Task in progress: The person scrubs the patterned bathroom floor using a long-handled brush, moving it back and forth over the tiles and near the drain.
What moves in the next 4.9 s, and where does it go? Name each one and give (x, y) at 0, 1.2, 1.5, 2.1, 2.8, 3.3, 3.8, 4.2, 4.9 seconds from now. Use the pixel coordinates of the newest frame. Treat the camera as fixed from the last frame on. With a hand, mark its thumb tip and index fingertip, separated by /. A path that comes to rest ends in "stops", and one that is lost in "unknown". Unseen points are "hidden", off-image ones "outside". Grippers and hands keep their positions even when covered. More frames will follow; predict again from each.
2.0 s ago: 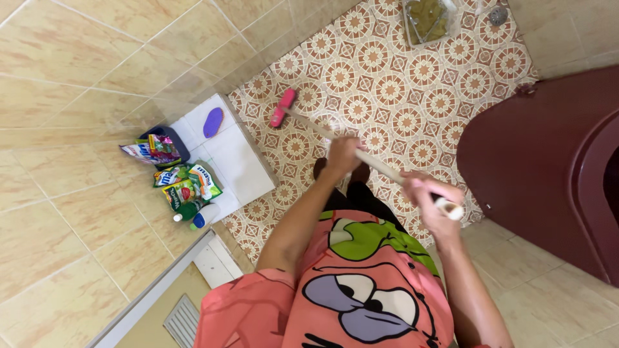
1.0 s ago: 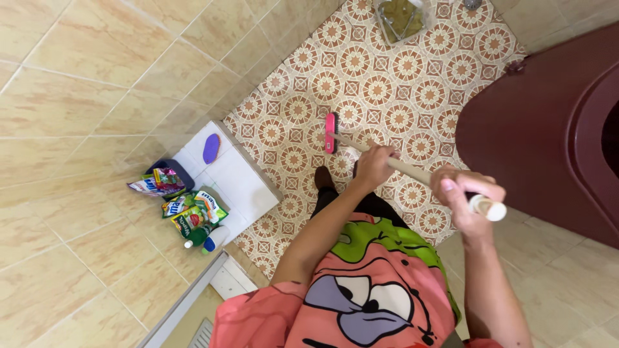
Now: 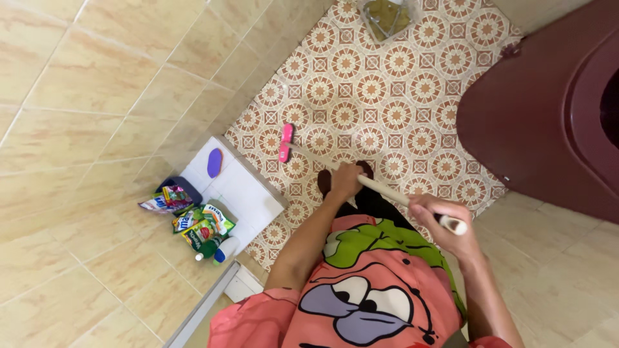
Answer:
long-handled pink scrub brush: (366, 181) (348, 154) (392, 175) (430, 222) (422, 185) (455, 256) (439, 201) (425, 170) (455, 168)
left hand: (365, 176)/(361, 178) (336, 155)/(336, 153) (378, 176)/(378, 173) (406, 217)/(411, 220) (399, 185)/(401, 184) (432, 255)/(433, 256) (410, 199)/(415, 199) (401, 168)/(403, 170) (424, 168)/(426, 165)
right hand: (415, 208)/(419, 221) (395, 188)/(394, 199) (443, 215)/(436, 232) (483, 274)/(466, 278) (467, 235)/(445, 245) (512, 327)/(493, 333) (495, 260)/(468, 261) (466, 218)/(454, 219) (517, 205)/(500, 208)

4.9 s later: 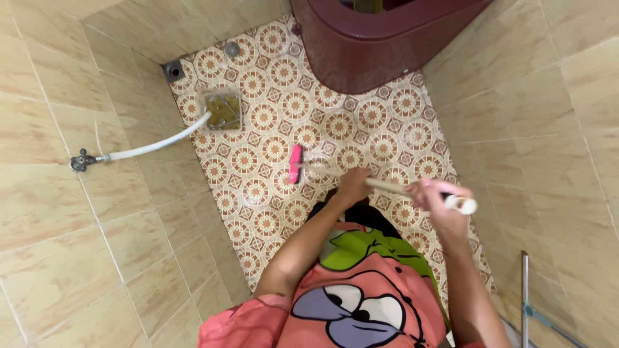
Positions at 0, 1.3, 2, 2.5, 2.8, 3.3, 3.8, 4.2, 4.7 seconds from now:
long-handled pink scrub brush: (374, 183) (375, 161) (393, 159) (424, 168) (436, 163) (357, 181) (426, 193) (390, 184) (354, 195)
left hand: (372, 187)/(371, 183) (376, 162)/(375, 163) (389, 164)/(394, 162) (418, 176)/(421, 178) (431, 168)/(434, 168) (353, 186)/(354, 183) (424, 198)/(425, 200) (388, 188)/(394, 184) (352, 200)/(353, 197)
right hand: (425, 180)/(418, 199) (411, 156)/(414, 172) (433, 156)/(429, 167) (477, 173)/(468, 175) (486, 162)/(485, 181) (400, 194)/(404, 202) (481, 211)/(488, 233) (445, 194)/(451, 215) (396, 214)/(398, 226)

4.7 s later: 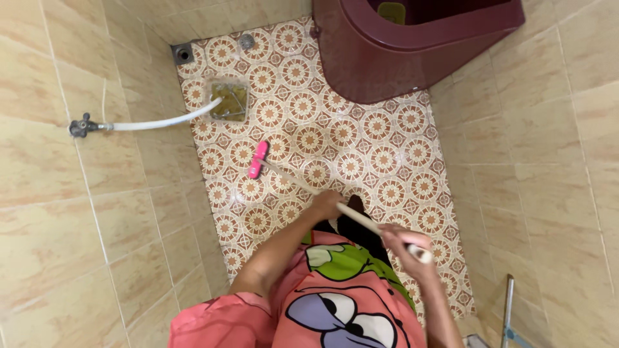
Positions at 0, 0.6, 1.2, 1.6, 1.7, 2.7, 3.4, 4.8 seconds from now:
long-handled pink scrub brush: (343, 208) (406, 214) (332, 209) (398, 205) (396, 203) (376, 206) (369, 198) (330, 200)
left hand: (340, 212)/(342, 209) (407, 219)/(408, 219) (333, 209)/(332, 209) (405, 208)/(406, 209) (403, 208)/(403, 207) (377, 209)/(377, 209) (372, 199)/(372, 202) (332, 199)/(335, 197)
right hand: (386, 235)/(386, 248) (470, 241)/(465, 271) (374, 232)/(378, 248) (454, 224)/(448, 260) (453, 221)/(446, 256) (439, 229)/(432, 236) (435, 205)/(426, 221) (382, 216)/(377, 229)

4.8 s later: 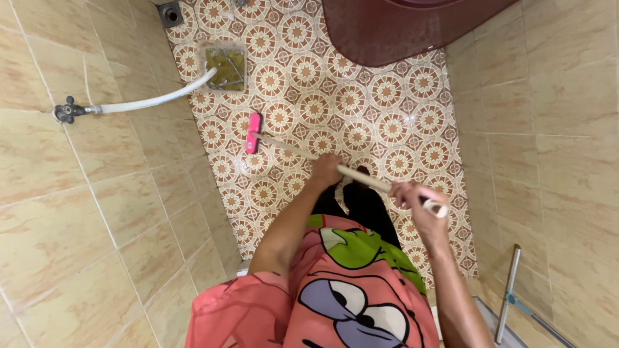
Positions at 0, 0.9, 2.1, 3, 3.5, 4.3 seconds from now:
long-handled pink scrub brush: (344, 170) (382, 181) (344, 173) (397, 149) (359, 156) (346, 153)
left hand: (344, 169)/(347, 166) (379, 180)/(381, 178) (345, 181)/(343, 173) (389, 150)/(394, 149) (353, 159)/(356, 157) (342, 159)/(342, 155)
right hand: (404, 187)/(398, 201) (461, 198)/(446, 218) (403, 177)/(399, 193) (501, 137)/(484, 169) (429, 159)/(433, 179) (421, 144)/(417, 170)

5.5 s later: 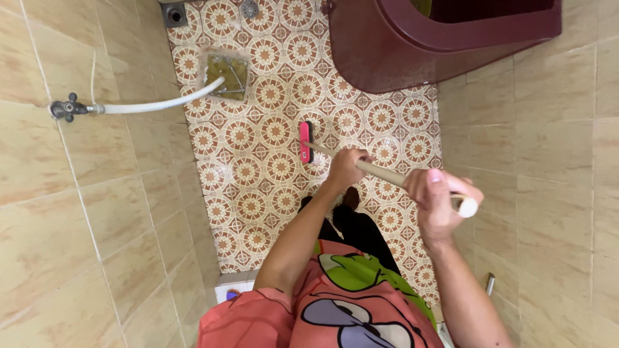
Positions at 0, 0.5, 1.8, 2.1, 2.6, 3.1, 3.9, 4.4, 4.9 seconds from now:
long-handled pink scrub brush: (365, 166) (338, 150) (333, 160) (328, 169) (312, 203) (388, 210) (321, 206) (381, 189) (321, 204)
left hand: (371, 162)/(373, 164) (347, 145)/(347, 148) (343, 155)/(344, 155) (338, 163)/(340, 163) (315, 196)/(315, 198) (388, 206)/(383, 210) (323, 197)/(320, 199) (383, 189)/(388, 185) (321, 199)/(316, 202)
right hand: (437, 170)/(424, 202) (378, 134)/(382, 167) (367, 152)/(376, 183) (354, 169)/(368, 196) (366, 207)/(367, 231) (493, 242)/(481, 273) (385, 222)/(382, 240) (470, 211)/(461, 242) (382, 219)/(378, 232)

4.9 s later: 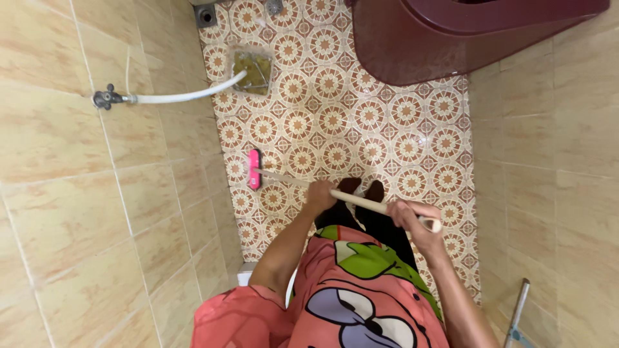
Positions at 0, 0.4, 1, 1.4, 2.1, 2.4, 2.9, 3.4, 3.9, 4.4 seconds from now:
long-handled pink scrub brush: (339, 194) (417, 178) (339, 184) (405, 182) (360, 176) (361, 189) (416, 194) (346, 204) (448, 185) (395, 184)
left hand: (339, 191)/(334, 194) (421, 174)/(418, 178) (337, 184)/(337, 184) (400, 187)/(403, 181) (357, 169)/(355, 170) (358, 187)/(355, 188) (415, 192)/(416, 192) (349, 197)/(340, 199) (444, 186)/(446, 187) (394, 178)/(389, 183)
right hand: (398, 206)/(394, 220) (502, 206)/(493, 238) (407, 187)/(402, 198) (505, 194)/(495, 214) (445, 182)/(436, 204) (441, 210)/(432, 225) (543, 203)/(531, 234) (417, 219)/(407, 227) (592, 213)/(576, 248) (503, 186)/(488, 212)

